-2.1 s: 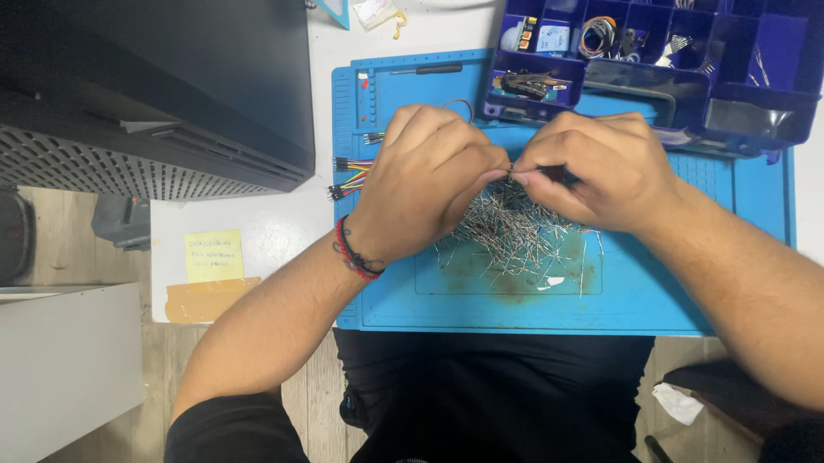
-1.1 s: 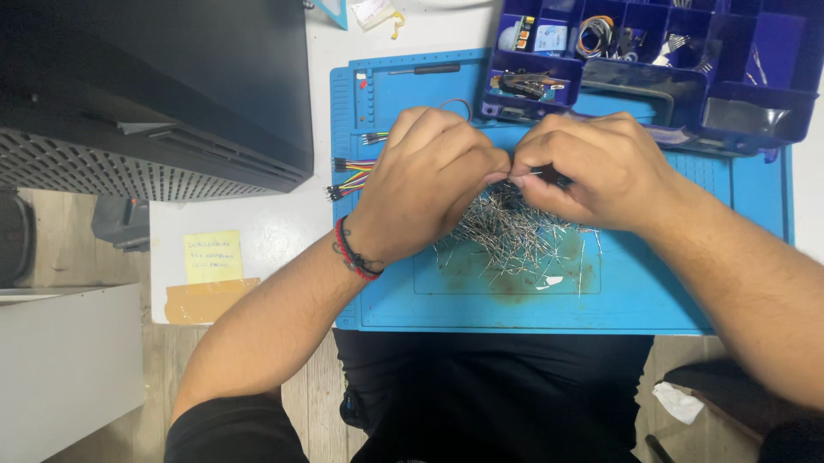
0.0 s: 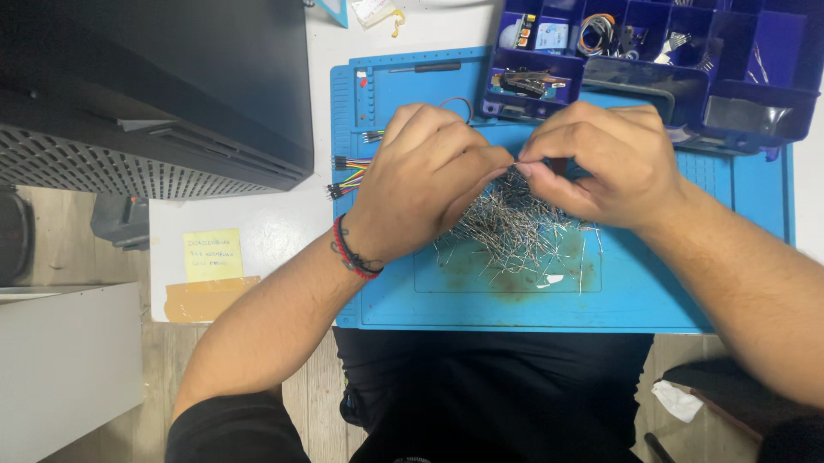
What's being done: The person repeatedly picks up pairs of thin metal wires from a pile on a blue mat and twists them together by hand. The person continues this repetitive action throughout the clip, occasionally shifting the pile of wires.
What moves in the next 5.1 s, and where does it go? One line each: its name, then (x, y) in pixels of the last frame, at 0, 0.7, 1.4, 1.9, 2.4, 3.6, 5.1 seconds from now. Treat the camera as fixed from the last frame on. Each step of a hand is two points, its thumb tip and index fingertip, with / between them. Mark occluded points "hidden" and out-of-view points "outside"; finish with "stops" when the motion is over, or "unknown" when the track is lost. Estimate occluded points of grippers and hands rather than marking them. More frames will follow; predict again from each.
left hand: (498, 163)/(504, 165) (506, 174)/(499, 168) (505, 167)/(496, 162) (504, 164)/(495, 142) (490, 176)/(486, 157) (499, 164)/(498, 161) (496, 164)/(497, 166)
right hand: (518, 157)/(528, 154) (523, 163)/(532, 156) (522, 167)/(531, 160) outside outside (523, 153)/(527, 151) (536, 137)/(518, 161)

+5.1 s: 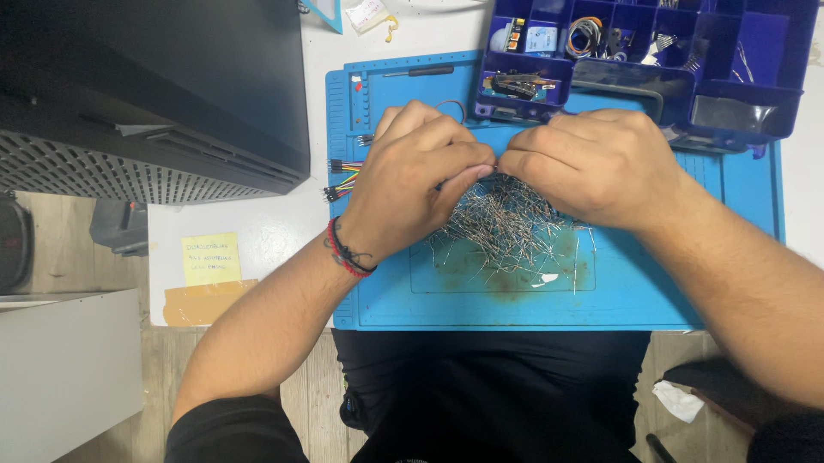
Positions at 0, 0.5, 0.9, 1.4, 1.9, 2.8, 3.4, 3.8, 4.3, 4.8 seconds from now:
thin metal wire: (497, 167) (502, 151) (497, 165) (497, 171) (498, 167) (497, 169) (497, 161) (499, 157) (497, 162) (498, 165)
right hand: (527, 137)/(510, 161) (528, 143)/(534, 139) (511, 147)/(511, 152) (508, 153)/(509, 157) (516, 149)/(514, 159) (501, 159)/(514, 158) (505, 155)/(518, 152) (509, 148)/(519, 148) (505, 153)/(519, 156) (504, 171)/(511, 153)

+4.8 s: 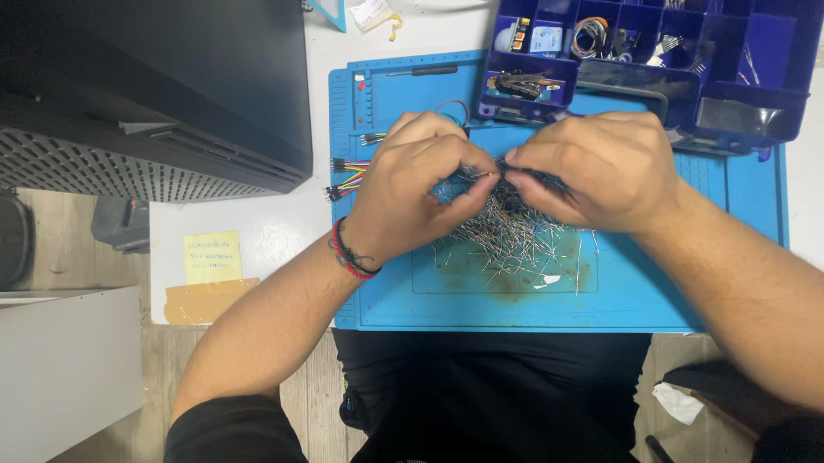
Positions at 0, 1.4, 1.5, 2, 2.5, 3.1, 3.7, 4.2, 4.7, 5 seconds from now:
left hand: (494, 171)/(486, 175) (497, 172)/(491, 173) (497, 171)/(492, 170) (494, 164)/(489, 165) (497, 166)/(491, 165) (476, 154)/(494, 174) (497, 165)/(493, 138) (500, 169)/(495, 148) (492, 192)/(494, 162) (484, 195)/(499, 168)
right hand: (507, 173)/(514, 154) (502, 178)/(515, 161) (507, 173)/(513, 162) (524, 157)/(515, 161) (506, 169)/(513, 161) (513, 169)/(517, 169) (525, 149)/(528, 143) unknown

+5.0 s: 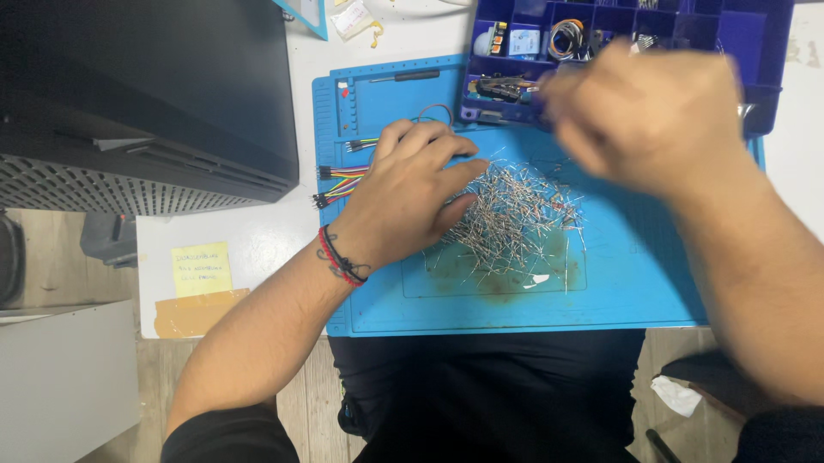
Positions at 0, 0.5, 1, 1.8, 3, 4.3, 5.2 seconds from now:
left hand: (470, 197)/(484, 170) (453, 184)/(464, 190) (479, 207)/(479, 170) (482, 176)/(478, 177) (485, 176)/(477, 172) (483, 179)/(482, 169) (486, 176)/(484, 169)
right hand: (555, 85)/(551, 90) (513, 204)/(491, 163) (500, 178)/(506, 173) (493, 168)/(503, 162) stops

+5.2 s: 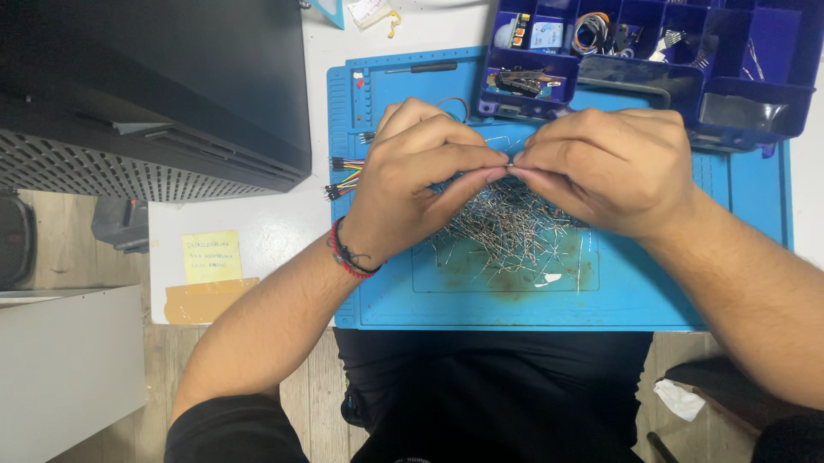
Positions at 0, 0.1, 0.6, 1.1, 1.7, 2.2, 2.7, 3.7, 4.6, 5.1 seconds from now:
thin metal wire: (510, 165) (510, 165) (509, 169) (511, 175) (512, 174) (510, 180) (511, 184) (512, 173) hidden hidden
left hand: (504, 171)/(503, 164) (505, 175)/(504, 161) (505, 173)/(503, 164) (502, 176)/(506, 174) (504, 175)/(503, 168) (503, 178)/(497, 176) (504, 184)/(496, 181) (504, 176)/(496, 170) (496, 158)/(492, 143) (488, 190)/(497, 160)
right hand: (510, 165)/(525, 156) (512, 165)/(526, 153) (509, 166)/(529, 158) (510, 171)/(526, 168) (514, 167)/(527, 167) (515, 170)/(522, 176) (515, 175)/(521, 178) (518, 165)/(527, 164) outside (632, 10)/(666, 43)

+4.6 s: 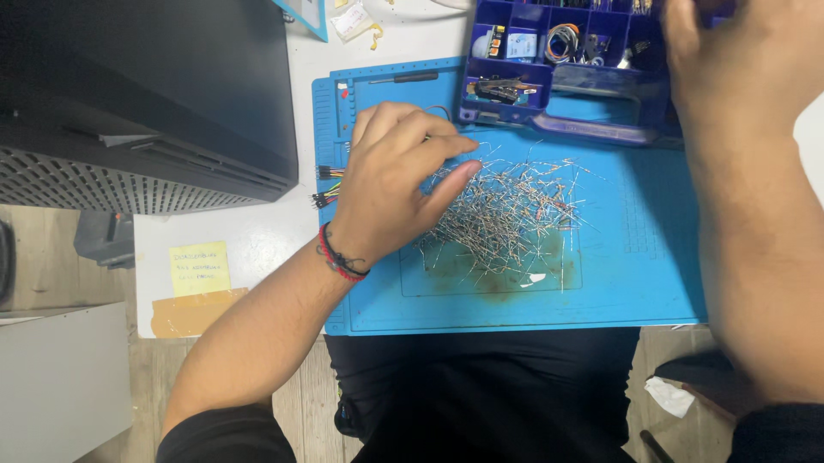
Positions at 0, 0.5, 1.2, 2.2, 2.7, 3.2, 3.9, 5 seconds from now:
left hand: (476, 164)/(472, 149) (471, 195)/(478, 166) (434, 189)/(460, 188) (477, 179)/(475, 180) (477, 172)/(481, 174) (481, 178)/(486, 171) (483, 181)/(482, 175) (477, 176)/(476, 180)
right hand: outside/(711, 3) (600, 22)/(633, 52) (492, 244)/(476, 191) (484, 206)/(495, 172) (481, 179)/(497, 166) (493, 169)/(503, 163) (493, 169)/(497, 164) (497, 165)/(497, 166)

